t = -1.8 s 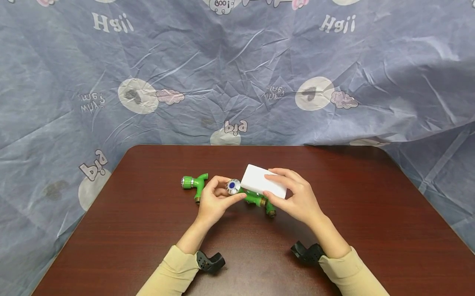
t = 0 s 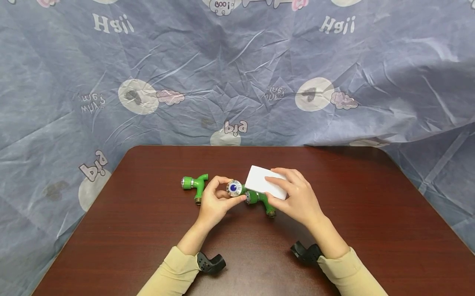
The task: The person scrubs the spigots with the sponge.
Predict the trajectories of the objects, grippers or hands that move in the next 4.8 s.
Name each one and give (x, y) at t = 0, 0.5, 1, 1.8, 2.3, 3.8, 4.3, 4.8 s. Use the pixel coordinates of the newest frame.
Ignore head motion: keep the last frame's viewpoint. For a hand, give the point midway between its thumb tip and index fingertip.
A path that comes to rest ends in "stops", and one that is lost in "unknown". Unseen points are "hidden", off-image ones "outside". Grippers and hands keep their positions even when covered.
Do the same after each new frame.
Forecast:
white sponge: (266, 183) (266, 180) (265, 180) (259, 184) (278, 169) (275, 171) stops
green spigot with chrome cap: (238, 190) (235, 187) (237, 189) (246, 194) (228, 178) (144, 182) stops
left hand: (243, 191) (241, 190) (243, 187) (243, 194) (223, 179) (147, 186) (140, 181) (167, 169)
right hand: (274, 185) (273, 184) (273, 185) (266, 190) (285, 174) stops

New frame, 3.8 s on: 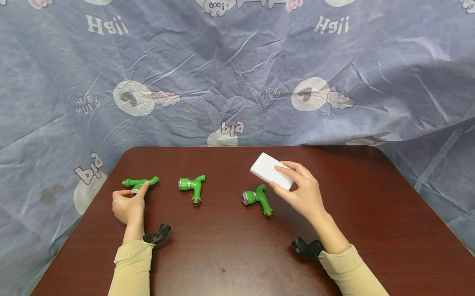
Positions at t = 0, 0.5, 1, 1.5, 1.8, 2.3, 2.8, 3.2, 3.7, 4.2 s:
white sponge: (272, 171) (272, 172) (271, 172) (271, 172) (271, 172) (270, 173) (265, 177) (257, 186) (254, 187) (250, 190)
green spigot with chrome cap: (194, 186) (194, 186) (194, 186) (194, 186) (197, 188) (208, 183) (240, 191) (245, 199) (248, 202) (249, 206)
left hand: (143, 188) (137, 183) (164, 170) (189, 179) (191, 186) (205, 184) (235, 191) stops
right hand: (279, 176) (280, 176) (279, 177) (278, 178) (279, 178) (277, 179) (272, 183) (263, 191) (262, 191) (258, 193)

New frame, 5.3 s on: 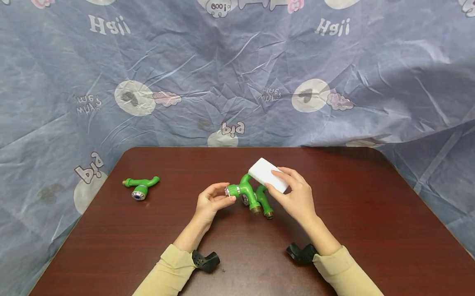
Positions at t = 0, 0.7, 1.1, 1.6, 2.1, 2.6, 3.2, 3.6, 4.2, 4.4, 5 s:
white sponge: (269, 176) (260, 183) (266, 179) (264, 180) (259, 181) (251, 190) (256, 183) (256, 183) (261, 185) (264, 181) (258, 184)
green spigot with chrome cap: (244, 190) (236, 183) (237, 183) (239, 187) (232, 198) (230, 207) (238, 201) stops
left hand: (236, 193) (229, 186) (229, 185) (232, 187) (237, 193) (242, 197) (243, 197) (242, 195) (242, 194) stops
right hand: (273, 181) (267, 188) (273, 183) (271, 185) (267, 188) (259, 195) (263, 190) (263, 189) stops

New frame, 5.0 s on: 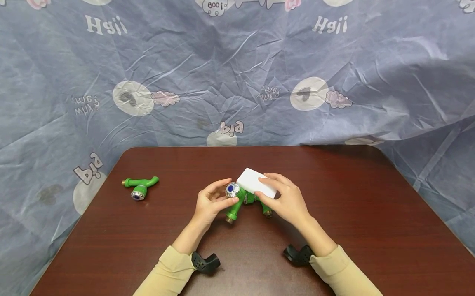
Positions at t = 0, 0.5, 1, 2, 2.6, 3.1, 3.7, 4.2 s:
white sponge: (257, 183) (260, 182) (259, 181) (251, 194) (253, 189) (253, 185) (253, 185) (256, 183)
green spigot with chrome cap: (237, 197) (237, 195) (234, 193) (229, 194) (229, 190) (229, 190) (230, 194) (235, 195)
right hand: (265, 186) (267, 185) (267, 185) (257, 199) (260, 194) (261, 190) stops

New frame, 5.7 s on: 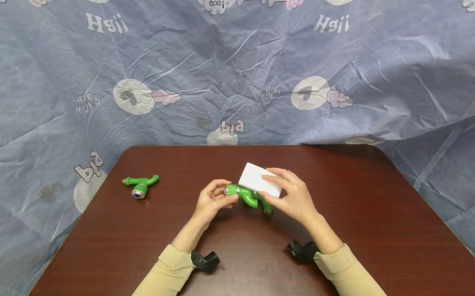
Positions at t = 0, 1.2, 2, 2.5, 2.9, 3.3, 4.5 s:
green spigot with chrome cap: (243, 192) (243, 192) (238, 184) (235, 184) (235, 189) (236, 188) (236, 196)
left hand: (239, 191) (239, 191) (233, 186) (230, 181) (234, 185) (237, 186) (243, 193)

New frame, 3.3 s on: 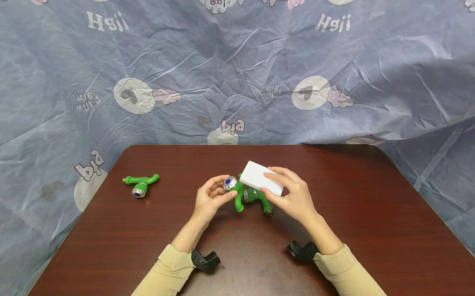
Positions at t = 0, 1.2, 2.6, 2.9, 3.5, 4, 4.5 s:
white sponge: (261, 178) (255, 182) (263, 180) (262, 181) (260, 183) (257, 187) (256, 186)
green spigot with chrome cap: (237, 187) (236, 196) (235, 193) (234, 193) (242, 198) (235, 193) (237, 194)

